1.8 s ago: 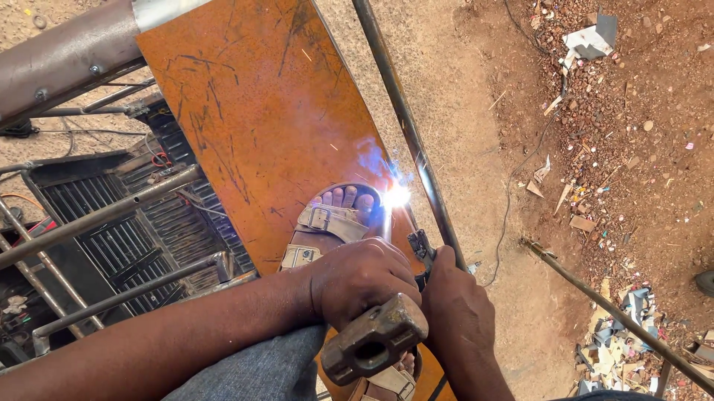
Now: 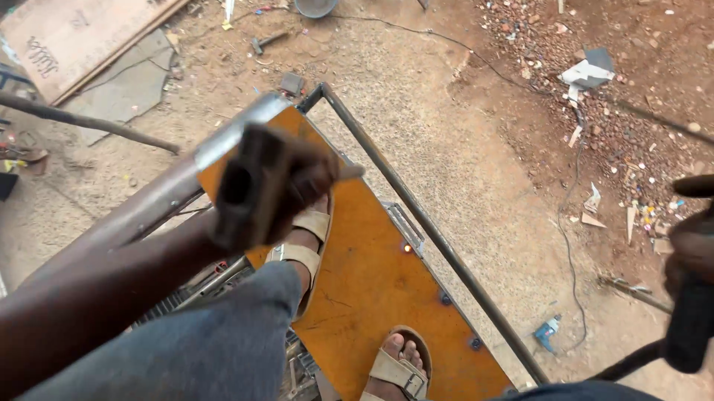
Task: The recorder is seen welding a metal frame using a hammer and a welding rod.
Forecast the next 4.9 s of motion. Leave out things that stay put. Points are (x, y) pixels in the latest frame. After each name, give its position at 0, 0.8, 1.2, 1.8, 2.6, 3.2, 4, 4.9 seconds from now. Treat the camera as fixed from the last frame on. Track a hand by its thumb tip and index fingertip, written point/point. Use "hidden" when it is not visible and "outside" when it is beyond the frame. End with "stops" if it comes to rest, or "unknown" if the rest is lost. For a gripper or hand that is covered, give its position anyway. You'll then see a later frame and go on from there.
small steel sledgehammer: (254, 185) (314, 274) (319, 279) (324, 279) (325, 278) (325, 278) (320, 280) (277, 231)
black welding electrode holder with rod: hidden (389, 237) (387, 236) (390, 235) (394, 235) (393, 238) (421, 218) (364, 194)
left hand: (325, 176)/(315, 192) (335, 273)/(350, 261) (336, 277)/(352, 263) (336, 279)/(348, 261) (337, 279)/(358, 259) (340, 279)/(356, 261) (335, 280)/(340, 263) (311, 204)/(299, 216)

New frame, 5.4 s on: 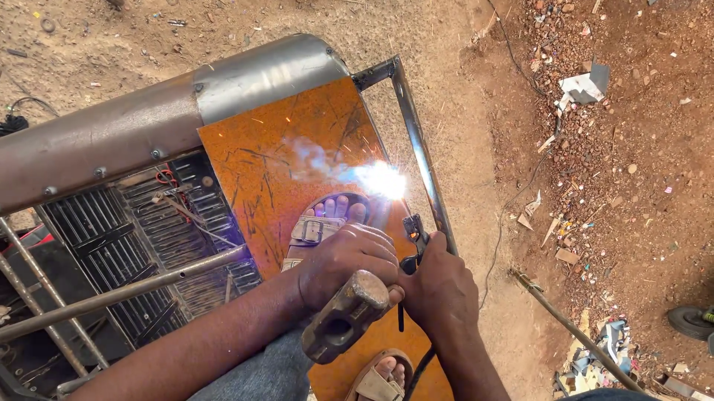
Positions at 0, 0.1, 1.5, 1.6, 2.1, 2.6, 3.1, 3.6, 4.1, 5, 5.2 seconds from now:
small steel sledgehammer: (346, 313) (347, 313) (349, 260) (339, 231) hidden (310, 162) (304, 210) (305, 224) stops
black welding electrode holder with rod: (415, 243) (415, 242) (545, 271) (557, 275) (684, 310) (663, 251) (395, 189) (388, 185) stops
left hand: (404, 299)/(381, 288) (405, 300)/(384, 289) (406, 244)/(373, 242) (401, 239)/(380, 224) unknown
right hand: (388, 265)/(429, 261) (387, 266)/(429, 260) (516, 264)/(529, 266) (534, 267)/(543, 261) (678, 292)/(676, 267) (642, 228)/(648, 212) (372, 211)/(413, 199) (367, 208)/(404, 199) (359, 206)/(404, 198) (367, 209)/(403, 198) (369, 209)/(404, 199)

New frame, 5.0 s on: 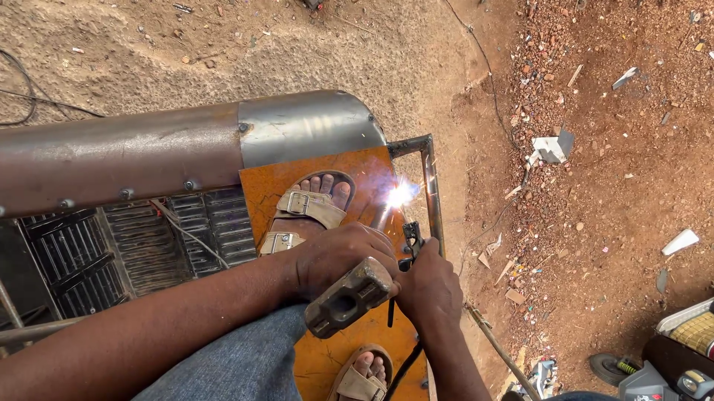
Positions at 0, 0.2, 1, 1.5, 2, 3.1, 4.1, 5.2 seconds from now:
small steel sledgehammer: (349, 296) (350, 296) (341, 276) (328, 200) (336, 210) (336, 205) (335, 205) (340, 207)
black welding electrode holder with rod: (411, 247) (411, 248) (474, 240) (469, 209) (404, 206) (402, 201) (403, 199) (429, 203)
left hand: (389, 302)/(389, 288) (386, 302)/(390, 289) (395, 260)/(361, 263) (383, 176)/(368, 180) (386, 191)/(354, 195) (385, 185)/(357, 191) (381, 183)/(348, 189) (391, 187)/(367, 193)
right hand: (389, 270)/(422, 264) (391, 269)/(422, 264) (472, 238)/(468, 232) (471, 205)/(463, 203) (386, 216)/(414, 199) (379, 210)/(405, 205) (382, 210)/(407, 198) (400, 204)/(421, 209)

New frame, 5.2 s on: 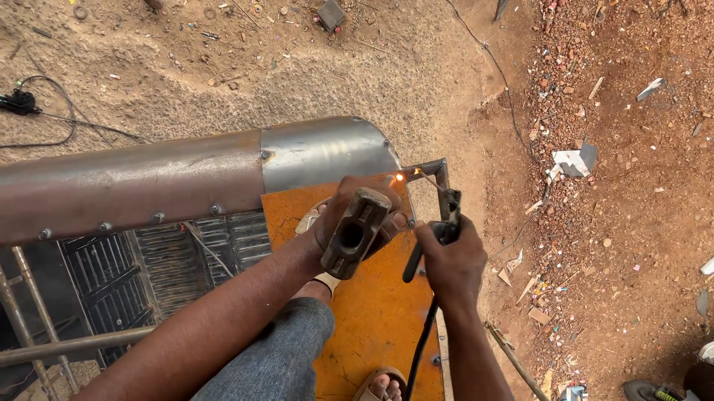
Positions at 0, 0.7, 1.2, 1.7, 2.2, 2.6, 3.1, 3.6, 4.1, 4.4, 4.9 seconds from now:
small steel sledgehammer: (356, 233) (470, 80) (414, 161) (415, 173) (409, 179) (385, 177) (336, 175) (323, 167) (338, 155) (350, 162) (359, 156)
black welding electrode holder with rod: (444, 225) (568, 338) (574, 350) (578, 367) (605, 395) outside outside (472, 249) (390, 228) (386, 232) (382, 230)
left hand: (405, 213)/(382, 219) (451, 122)/(436, 94) (387, 179)/(408, 147) (399, 182)/(409, 168) (396, 190)/(421, 167) (499, 308)/(514, 297) (372, 196)/(368, 189) (376, 171)/(355, 184) (383, 162)/(360, 173) (394, 170)/(373, 168) (401, 169)/(373, 172)
right hand: (415, 226)/(436, 231) (542, 335)/(559, 328) (538, 350)/(567, 335) (546, 369)/(581, 347) (558, 386)/(594, 351) outside/(614, 347) outside/(594, 376) (445, 251)/(478, 233) (368, 242)/(398, 214) (361, 235)/(391, 225) (362, 235)/(386, 222)

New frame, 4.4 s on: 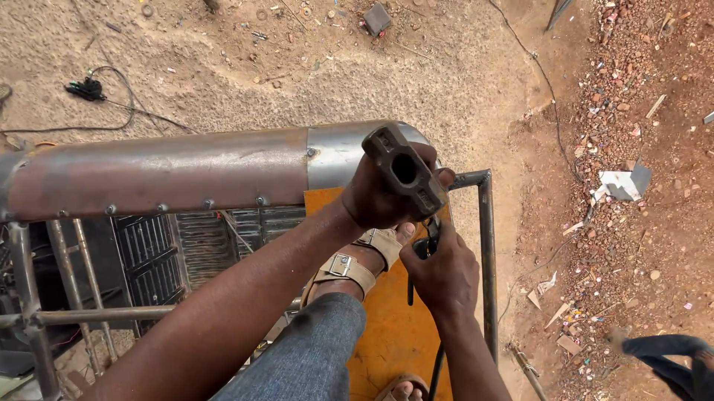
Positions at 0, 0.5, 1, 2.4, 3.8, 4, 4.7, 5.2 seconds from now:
small steel sledgehammer: (404, 170) (413, 166) (411, 168) (315, 175) (325, 183) (326, 183) (290, 170) (230, 193)
black welding electrode holder with rod: (427, 243) (423, 240) (422, 241) (393, 234) (372, 244) (372, 244) (542, 232) (404, 211)
left hand: (448, 182)/(427, 178) (455, 182)/(426, 182) (451, 184)/(429, 186) (357, 182)/(349, 180) (369, 197)/(357, 192) (368, 199)/(361, 197) (332, 194)/(322, 176) (274, 182)/(264, 206)
right hand: (402, 243)/(432, 236) (402, 244)/(427, 232) (399, 246)/(427, 231) (371, 245)/(399, 232) (351, 251)/(375, 237) (351, 250)/(376, 236) (509, 225)/(520, 229) (372, 221)/(400, 204)

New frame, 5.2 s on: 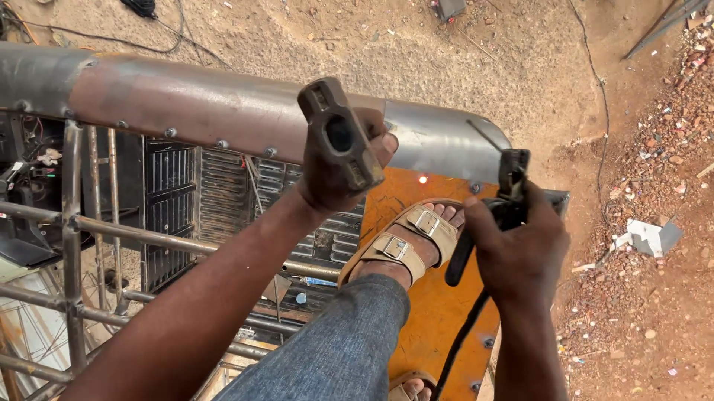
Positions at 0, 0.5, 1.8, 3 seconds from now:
black welding electrode holder with rod: (504, 203) (402, 208) (400, 207) (463, 204)
left hand: (392, 134)/(370, 158) (383, 129)/(367, 136) (383, 130)/(363, 143) (384, 138)/(357, 154)
right hand: (467, 204)/(497, 195) (383, 226)/(416, 215) (381, 225)/(410, 222) (437, 212)/(457, 211)

